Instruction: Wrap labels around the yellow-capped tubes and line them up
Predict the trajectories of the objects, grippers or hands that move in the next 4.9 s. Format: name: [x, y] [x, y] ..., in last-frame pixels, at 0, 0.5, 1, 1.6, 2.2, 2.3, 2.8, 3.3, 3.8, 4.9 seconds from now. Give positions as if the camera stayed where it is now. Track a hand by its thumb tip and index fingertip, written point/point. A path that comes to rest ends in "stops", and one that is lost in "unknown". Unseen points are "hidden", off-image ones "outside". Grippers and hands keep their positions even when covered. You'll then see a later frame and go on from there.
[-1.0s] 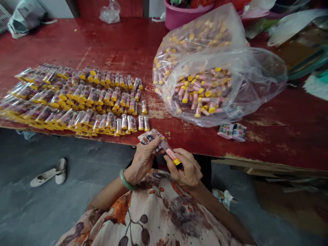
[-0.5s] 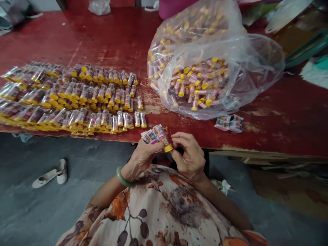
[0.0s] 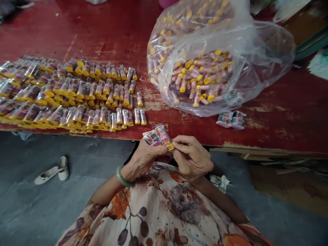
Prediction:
yellow-capped tube: [165, 138] [164, 139] [155, 137] [101, 118] hidden hidden hidden hidden hidden hidden
stack of printed labels: [151, 137] [150, 138] [143, 138] [138, 138] [134, 138] [135, 136] [135, 130] [138, 132] [141, 132] [138, 133]
yellow-capped tube: hidden hidden hidden hidden hidden hidden [164, 148] [164, 144] [172, 144] [155, 140]
left hand: [170, 147]/[165, 140] [167, 146]/[163, 140] [158, 143]/[156, 139] [112, 120]/[107, 128] [140, 131]/[142, 131] [144, 131]/[145, 131] [150, 131]/[147, 131] [147, 130]/[144, 127] [151, 131]/[147, 127] [153, 136]/[149, 132]
right hand: [175, 146]/[172, 146] [173, 148]/[170, 146] [163, 147]/[162, 143] [164, 145]/[162, 146] [182, 90]/[176, 85] [181, 89]/[178, 87] [154, 136]/[155, 135] [162, 135]/[162, 137] [175, 147]/[173, 142] [159, 153]/[157, 141]

